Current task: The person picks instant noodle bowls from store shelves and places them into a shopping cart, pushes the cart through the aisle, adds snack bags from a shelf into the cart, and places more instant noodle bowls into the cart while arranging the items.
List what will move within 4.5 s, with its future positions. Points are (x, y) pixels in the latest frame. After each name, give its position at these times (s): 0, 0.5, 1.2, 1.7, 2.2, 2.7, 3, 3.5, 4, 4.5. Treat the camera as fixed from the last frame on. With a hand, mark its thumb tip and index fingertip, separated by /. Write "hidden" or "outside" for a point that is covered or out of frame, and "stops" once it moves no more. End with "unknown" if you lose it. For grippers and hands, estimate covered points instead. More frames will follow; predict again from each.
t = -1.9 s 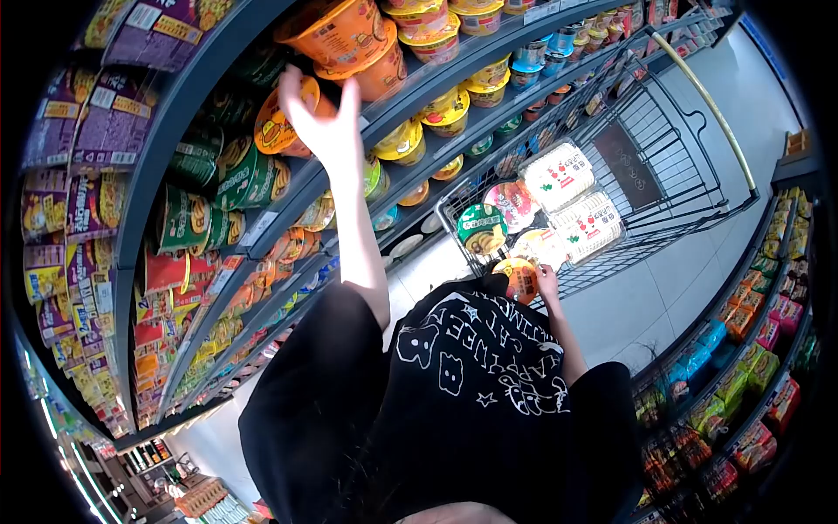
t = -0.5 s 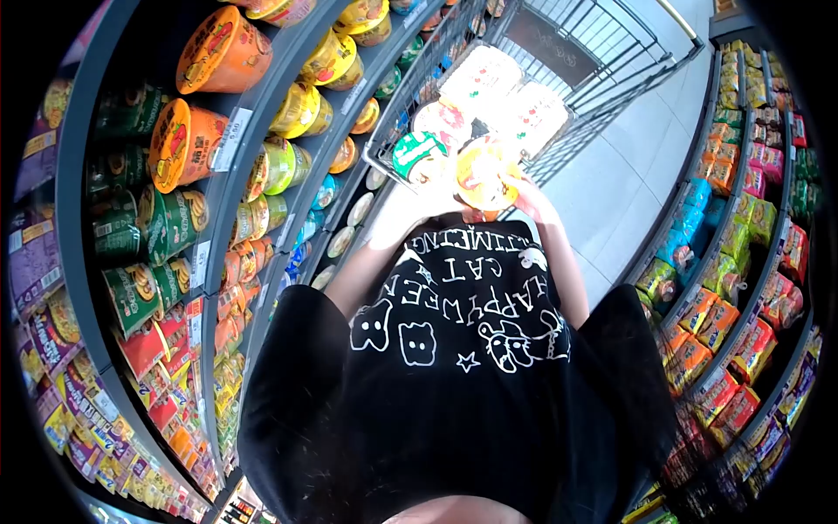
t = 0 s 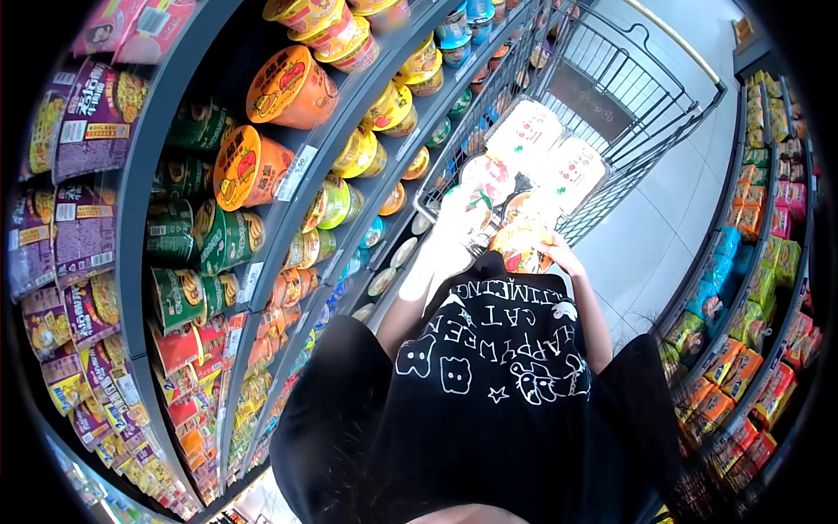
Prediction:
small yellow-lidded noodle cup: (301, 10) (302, 5) (416, 99) (472, 216) (469, 216) (469, 216) (469, 216) (471, 222) (477, 230) (478, 234)
small yellow-lidded noodle cup: (327, 26) (327, 26) (327, 26) (327, 26) (327, 26) (331, 26) (425, 97) (440, 192) (442, 205) (430, 216)
left hand: (485, 209)/(483, 186) (321, 7)/outside (447, 115)/(426, 82) (481, 238)/(479, 194) (376, 59)/(351, 39) (346, 6)/outside (449, 118)/(424, 75) (445, 215)/(457, 171) (454, 235)/(464, 191) (426, 215)/(409, 192)
right hand: (532, 244)/(532, 228) (530, 247)/(529, 229) (531, 246)/(536, 225) (531, 246)/(535, 226) (530, 246)/(533, 227) (532, 247)/(534, 227) (529, 246)/(535, 226) (462, 222)/(465, 190) (465, 241)/(472, 200) (304, 194)/(276, 154)

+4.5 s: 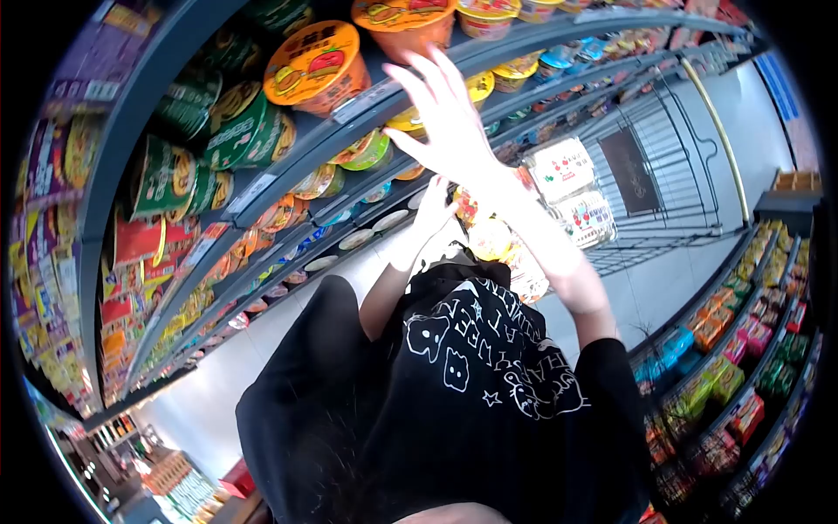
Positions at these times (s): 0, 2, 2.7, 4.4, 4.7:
large orange noodle bowl: (526, 278) (539, 270) outside outside outside
left hand: (459, 202)/(453, 173) (505, 285)/(525, 255) outside unknown
right hand: (393, 129)/(397, 70) (559, 261)/(551, 257) outside unknown

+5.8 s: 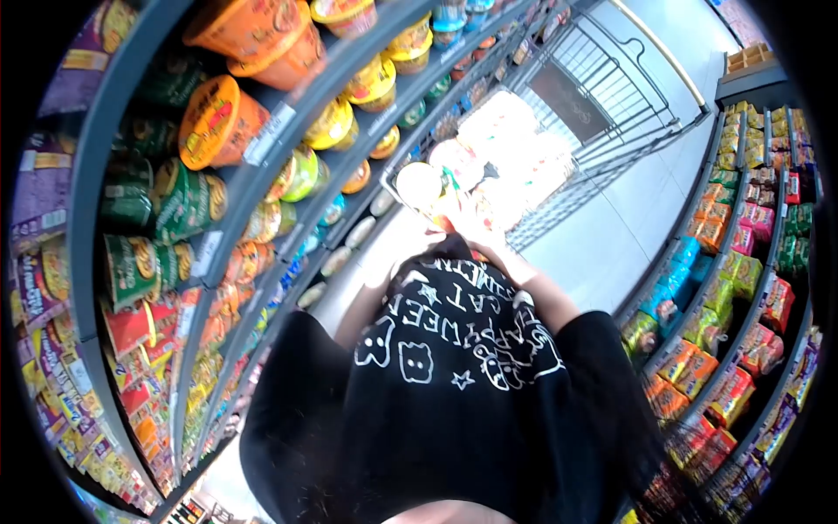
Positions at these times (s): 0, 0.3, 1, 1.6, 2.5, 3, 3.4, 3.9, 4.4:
small yellow-lidded noodle cup: (419, 185) (419, 185) (419, 185) (419, 185) (419, 185) (419, 185) (419, 185) (426, 162) (458, 208)
small yellow-lidded noodle cup: hidden outside outside (508, 201) (505, 205) (454, 209) (452, 211) (452, 211) hidden
left hand: (437, 221)/(443, 211) (389, 74)/(382, 50) outside (505, 224)/(515, 176) (483, 244)/(508, 237) (450, 245)/(450, 243) (406, 192)/(405, 203) (408, 171)/(408, 176) (433, 205)/(434, 210)
right hand: (444, 230)/(457, 192) (458, 224)/(478, 185) (493, 226)/(511, 207) (494, 236)/(501, 230) (529, 204)/(529, 195) (469, 196)/(468, 192) (481, 207)/(486, 196) (490, 243)/(491, 230) (508, 224)/(508, 217)

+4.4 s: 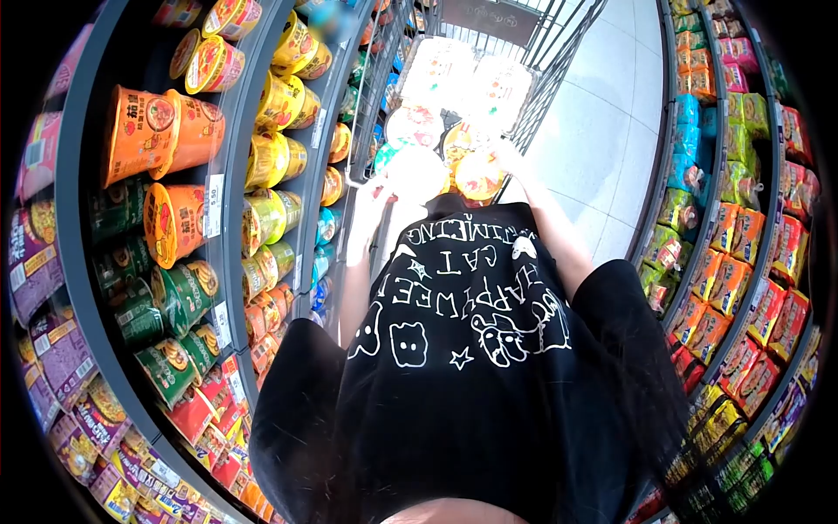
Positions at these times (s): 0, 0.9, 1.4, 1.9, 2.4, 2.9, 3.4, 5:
small yellow-lidded noodle cup: (416, 173) (405, 181) (410, 177) (281, 87) (205, 2) (197, 3) (197, 3) hidden
small yellow-lidded noodle cup: hidden hidden hidden (415, 179) (416, 181) (417, 172) (242, 78) (193, 67)
left hand: (391, 183)/(395, 187) (421, 215)/(384, 160) (426, 202)/(398, 158) (323, 109)/(292, 88) outside/(192, 25) (416, 159)/(390, 107) (275, 83)/(211, 54) (440, 198)/(427, 159)
right hand: (484, 161)/(481, 154) (414, 170)/(411, 139) (437, 156)/(428, 157) (425, 194)/(414, 146) (435, 207)/(407, 161) (425, 201)/(423, 137) (421, 204)/(396, 156) (195, 18)/outside

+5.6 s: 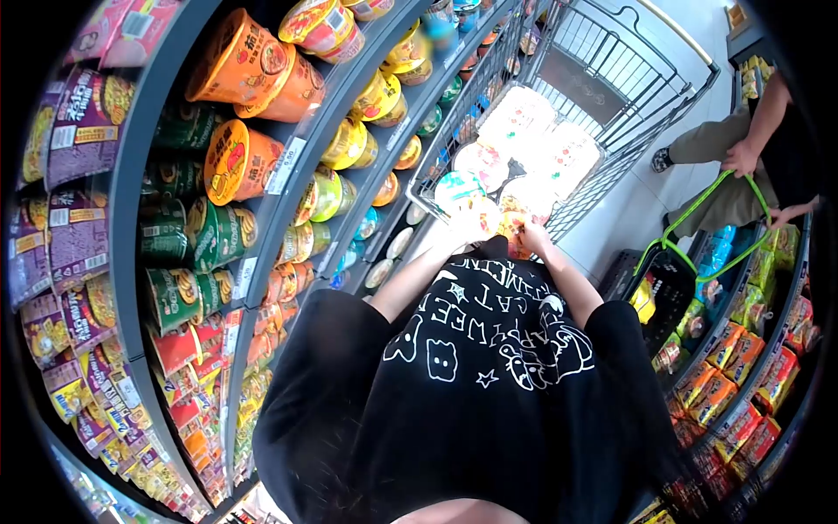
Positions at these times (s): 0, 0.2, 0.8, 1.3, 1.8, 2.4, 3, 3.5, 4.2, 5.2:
shopping cart: (557, 124) (557, 124) (557, 124) (557, 124) (557, 124) (547, 130) (542, 140) (513, 187) (471, 288) (417, 419)
large orange noodle bowl: (515, 229) (511, 231) (512, 229) (511, 230) (506, 227) (511, 230) (498, 248) (474, 286) (491, 324) (436, 408)
small yellow-lidded noodle cup: (475, 219) (451, 132) (315, 7) (320, 24) hidden hidden hidden hidden hidden hidden
left hand: (490, 225)/(478, 192) (474, 142)/(440, 106) outside (312, 13)/outside (471, 200)/(471, 183) (475, 266)/(478, 244) (469, 273)/(462, 260) (448, 321)/(430, 307) (436, 372)/(418, 371) (443, 422)/(435, 412)
right hand: (519, 232)/(526, 217) (520, 232)/(528, 213) (521, 232)/(527, 215) (522, 228)/(524, 213) (529, 220)/(534, 208) (518, 223)/(529, 217) (509, 239)/(513, 232) (491, 281)/(491, 279) (512, 315)/(513, 316) (479, 343)/(456, 339)

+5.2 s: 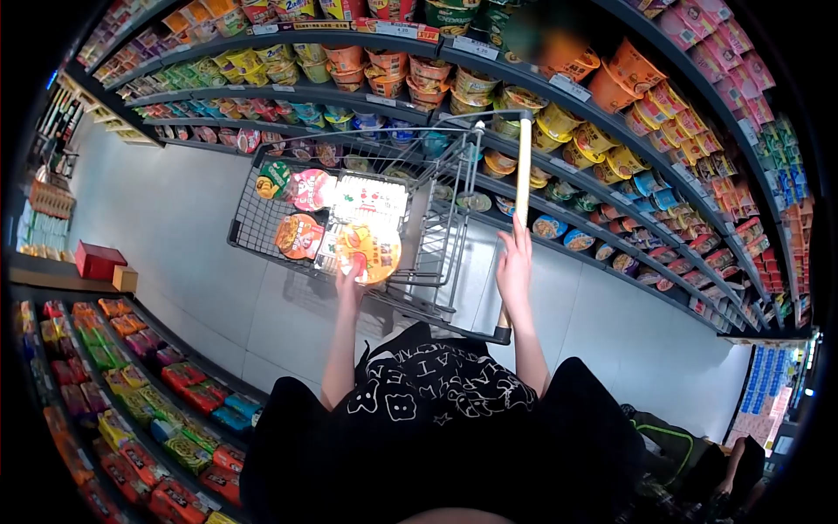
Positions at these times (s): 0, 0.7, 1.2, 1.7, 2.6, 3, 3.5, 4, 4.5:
shopping cart: (373, 229) (363, 185) (430, 116) (430, 116) (361, 198) (327, 171) (320, 169) (323, 166) (357, 170)
large orange noodle bowl: (367, 252) (298, 237) (447, 138) (586, 43) (581, 37) stops
green noodle bowl: (272, 181) (272, 181) (272, 181) (272, 181) (272, 181) (272, 181) (252, 187) (261, 191) (351, 152)
left hand: (358, 264)/(353, 255) (289, 249)/(282, 248) (400, 172)/(392, 157) (501, 120)/(477, 94) (475, 182)/(463, 177) (347, 169)/(358, 166) (261, 197)/(274, 193) (267, 205)/(269, 206) (339, 189)/(343, 184)
right hand: (504, 255)/(504, 233) (418, 265)/(414, 227) (507, 166)/(512, 77) (568, 69)/(599, 55) (573, 44)/(608, 47) (426, 149)/(415, 128) (427, 180)/(416, 172) (423, 175)/(413, 165) (420, 169)/(409, 113)

